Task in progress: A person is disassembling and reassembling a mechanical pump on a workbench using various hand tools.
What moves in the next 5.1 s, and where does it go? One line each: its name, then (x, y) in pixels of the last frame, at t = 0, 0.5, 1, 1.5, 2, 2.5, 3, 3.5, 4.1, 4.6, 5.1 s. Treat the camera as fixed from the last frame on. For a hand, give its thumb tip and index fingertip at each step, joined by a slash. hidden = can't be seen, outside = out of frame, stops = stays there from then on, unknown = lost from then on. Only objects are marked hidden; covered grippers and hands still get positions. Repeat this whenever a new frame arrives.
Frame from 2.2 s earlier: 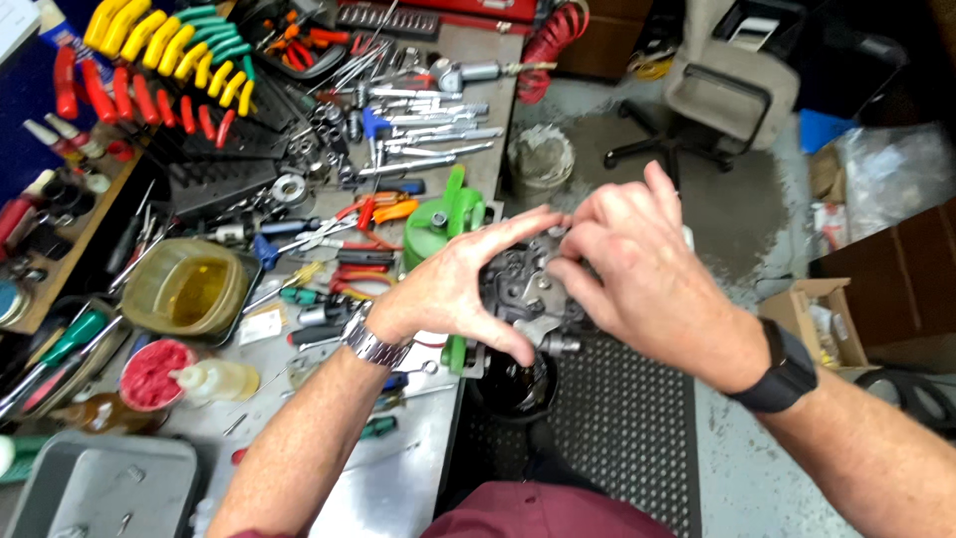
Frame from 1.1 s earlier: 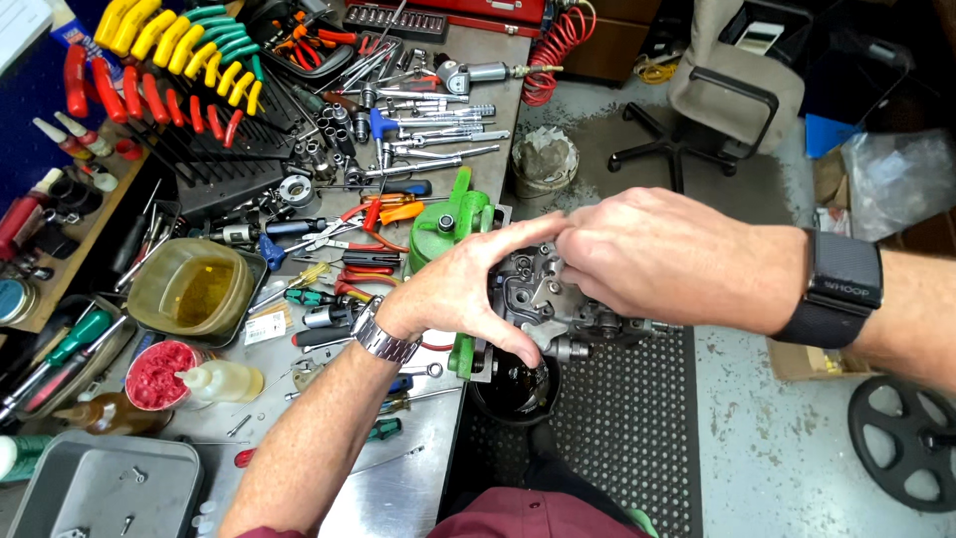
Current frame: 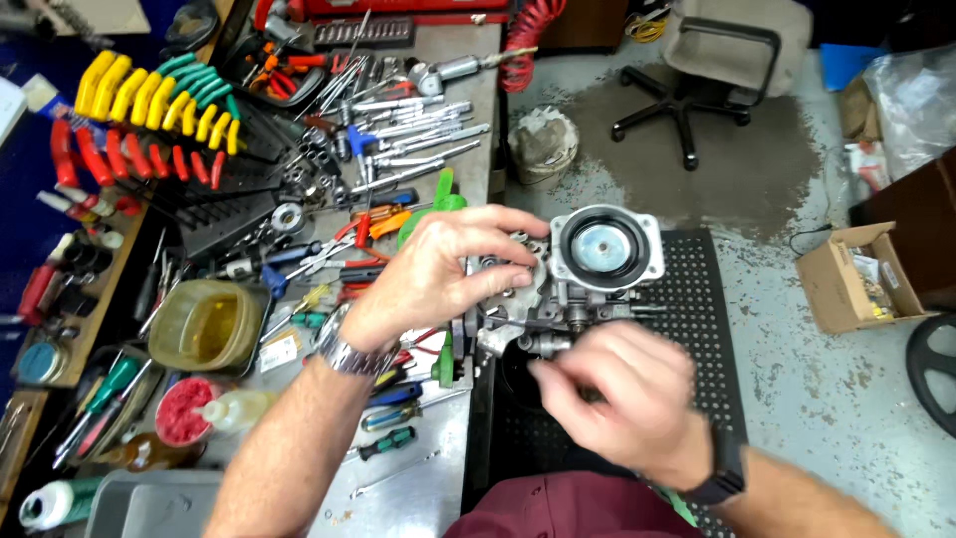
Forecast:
right hand: (540, 347)/(582, 377) (516, 331)/(490, 328) (518, 328)/(489, 319) (518, 331)/(487, 322) (520, 331)/(488, 321) (521, 331)/(492, 327) stops

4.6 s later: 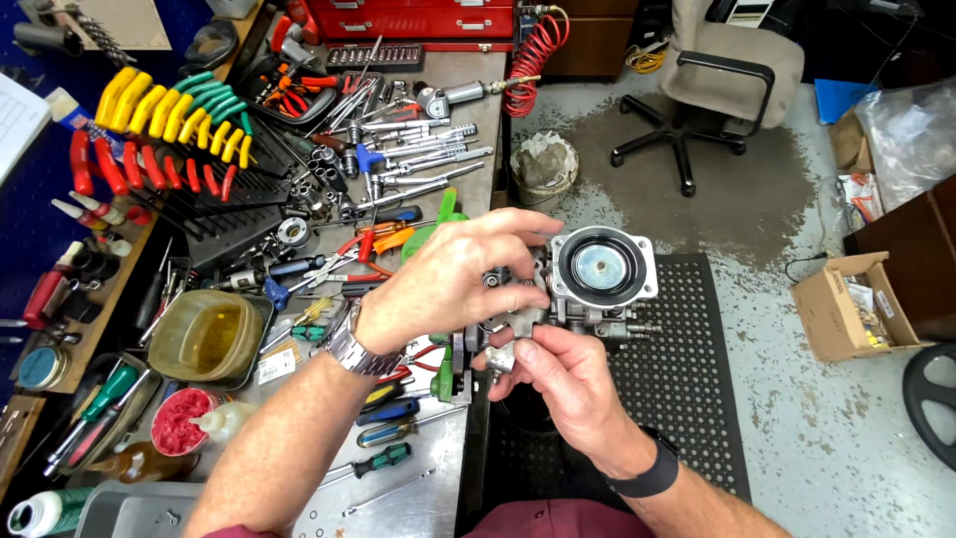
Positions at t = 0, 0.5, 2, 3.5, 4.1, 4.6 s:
left hand: (540, 299)/(525, 289) (541, 298)/(541, 290) (537, 299)/(548, 287) stops

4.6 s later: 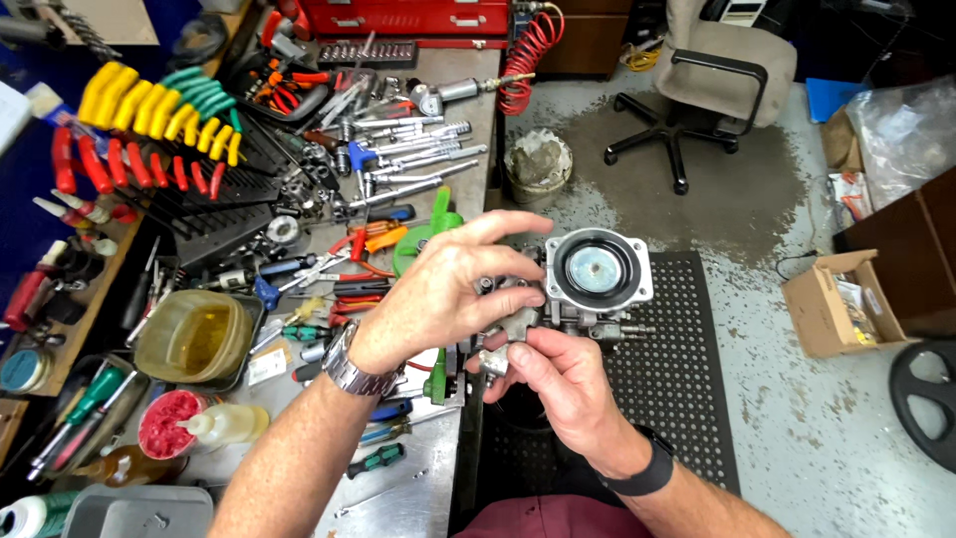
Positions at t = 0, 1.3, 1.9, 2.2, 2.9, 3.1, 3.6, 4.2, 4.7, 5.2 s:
metal throttle lever assembly: (512, 327) (514, 328) (519, 328) (515, 326) (514, 320) (521, 308) (523, 295) (506, 294) (507, 298) (501, 289)
left hand: (542, 295)/(547, 284) (539, 299)/(535, 290) (540, 300)/(538, 286) (540, 297)/(542, 287) (460, 352)/(470, 347) (542, 363)/(481, 339) (537, 331)/(489, 335) (520, 325)/(490, 310) (545, 321)/(500, 293) (537, 314)/(495, 283)
right hand: (515, 349)/(490, 346) (514, 352)/(490, 350) (517, 350)/(494, 348) (517, 349)/(494, 348) (586, 257)/(579, 261) (533, 250)/(532, 251) (532, 243)/(557, 254) (519, 240)/(527, 267) (529, 259)/(509, 267) (536, 265)/(511, 274)

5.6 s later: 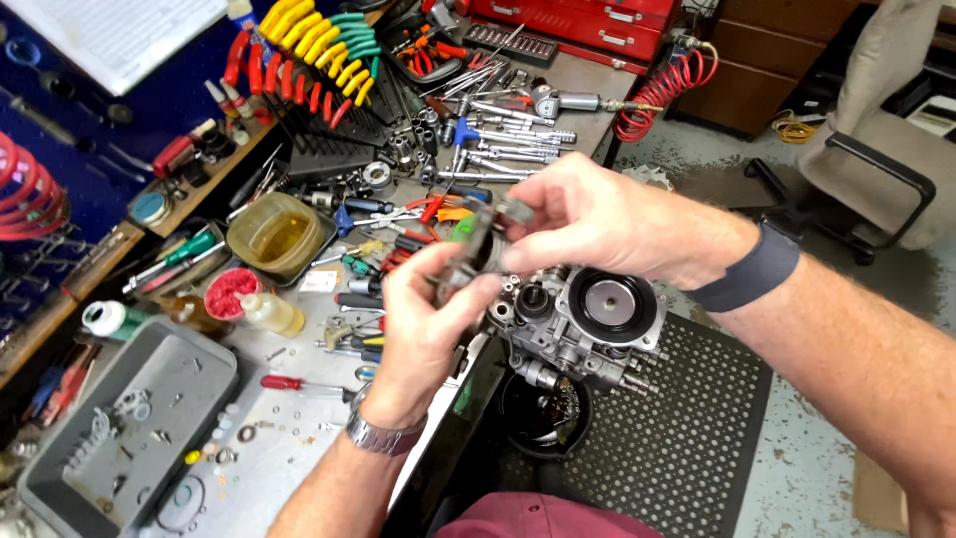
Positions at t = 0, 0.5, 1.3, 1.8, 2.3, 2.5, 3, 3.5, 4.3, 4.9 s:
metal throttle lever assembly: (481, 247) (269, 448) outside outside outside (190, 527) hidden hidden hidden hidden
green and black screwdriver: (347, 395) (347, 395) (347, 395) (354, 398) (332, 422) (396, 463) (724, 332) (627, 204) (587, 210) (586, 183)
left hand: (502, 293)/(487, 266) (292, 466)/(317, 451) outside outside outside (209, 512)/(183, 511) (508, 334)/(493, 284) (531, 321)/(519, 284) (530, 320)/(526, 282) (529, 305)/(519, 269)
right hand: (500, 262)/(487, 264) (283, 464)/(290, 429) (218, 537)/(231, 508) (328, 425)/(332, 412) (328, 429)/(334, 425) (373, 480)/(369, 454) (694, 369)/(722, 314) (581, 210)/(584, 144) (498, 194)/(524, 225) (506, 173)/(524, 209)

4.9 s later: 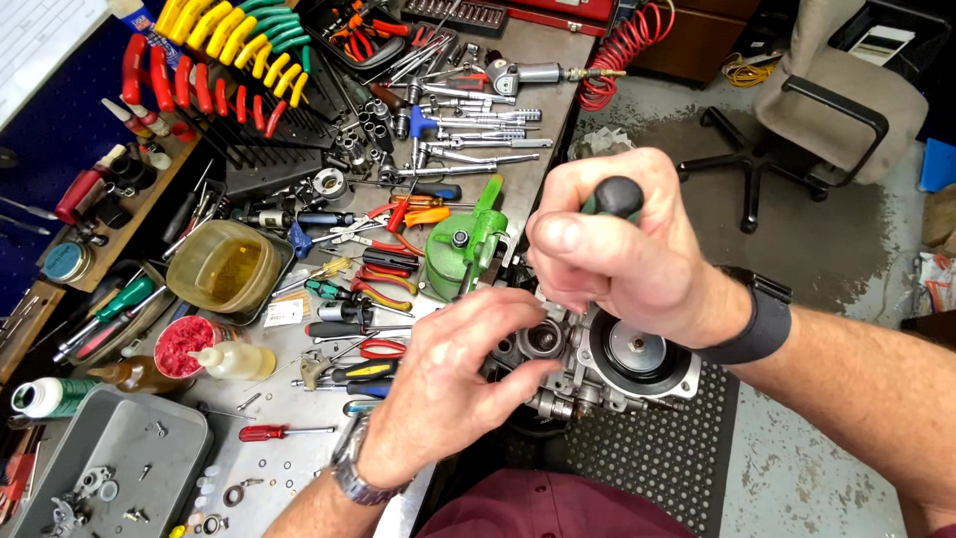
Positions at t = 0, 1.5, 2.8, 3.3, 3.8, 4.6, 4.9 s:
green and black screwdriver: (609, 205) (624, 231) (603, 240) (597, 258) (594, 190) (893, 329) (602, 343)
round metal spring cap: (542, 338) outside hidden hidden hidden hidden outside
dark coil spring with sleeve: hidden (530, 360) (556, 345) (558, 344) (557, 342) (558, 342) (525, 348)
left hand: (562, 362)/(543, 320) (278, 497)/(237, 503) (548, 359)/(549, 336) (556, 361)/(580, 322) (569, 367)/(570, 332) (573, 374)/(570, 333) (548, 380)/(565, 326)
right hand: (537, 233)/(557, 267) (584, 228)/(632, 250) (532, 254)/(557, 285) (529, 288)/(568, 319) (521, 197)/(559, 241) (828, 269)/(751, 294) (579, 374)/(550, 321)

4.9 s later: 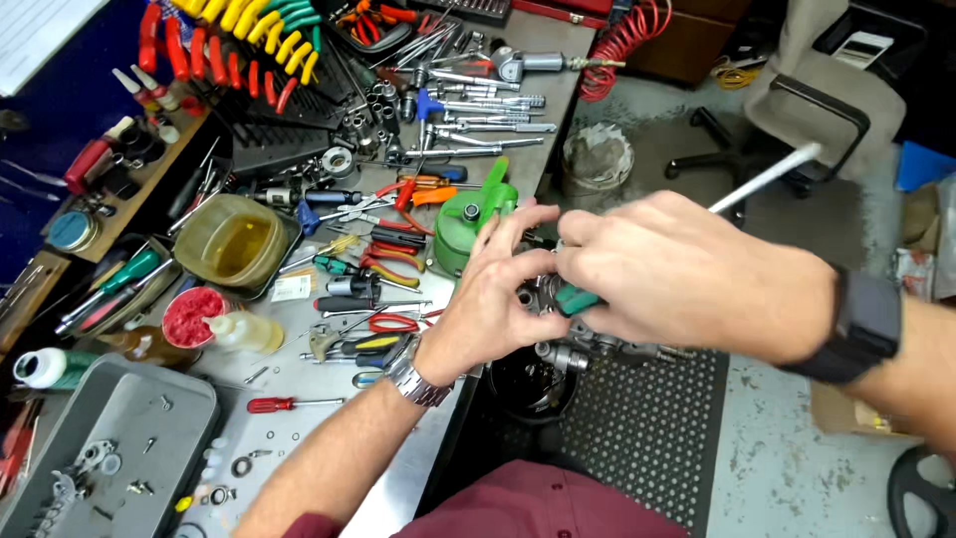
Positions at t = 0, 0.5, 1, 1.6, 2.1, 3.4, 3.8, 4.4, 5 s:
green and black screwdriver: (620, 276) (591, 260) (638, 210) (585, 458) (388, 509) (249, 531) (228, 535) (245, 523) outside
round metal spring cap: (220, 495) (220, 495) (220, 495) (220, 495) (220, 495) outside outside outside hidden
dark coil spring with sleeve: (544, 291) (538, 290) (547, 282) (493, 391) outside outside outside outside outside
left hand: (564, 323)/(581, 271) (569, 323)/(582, 248) (578, 311)/(572, 272) (492, 436)/(491, 363) outside outside outside outside outside/(239, 534)
right hand: (595, 312)/(568, 264) (580, 298)/(595, 272) (650, 270)/(639, 233) (531, 424)/(532, 408) outside/(347, 506) outside/(245, 525) outside outside/(213, 536) outside

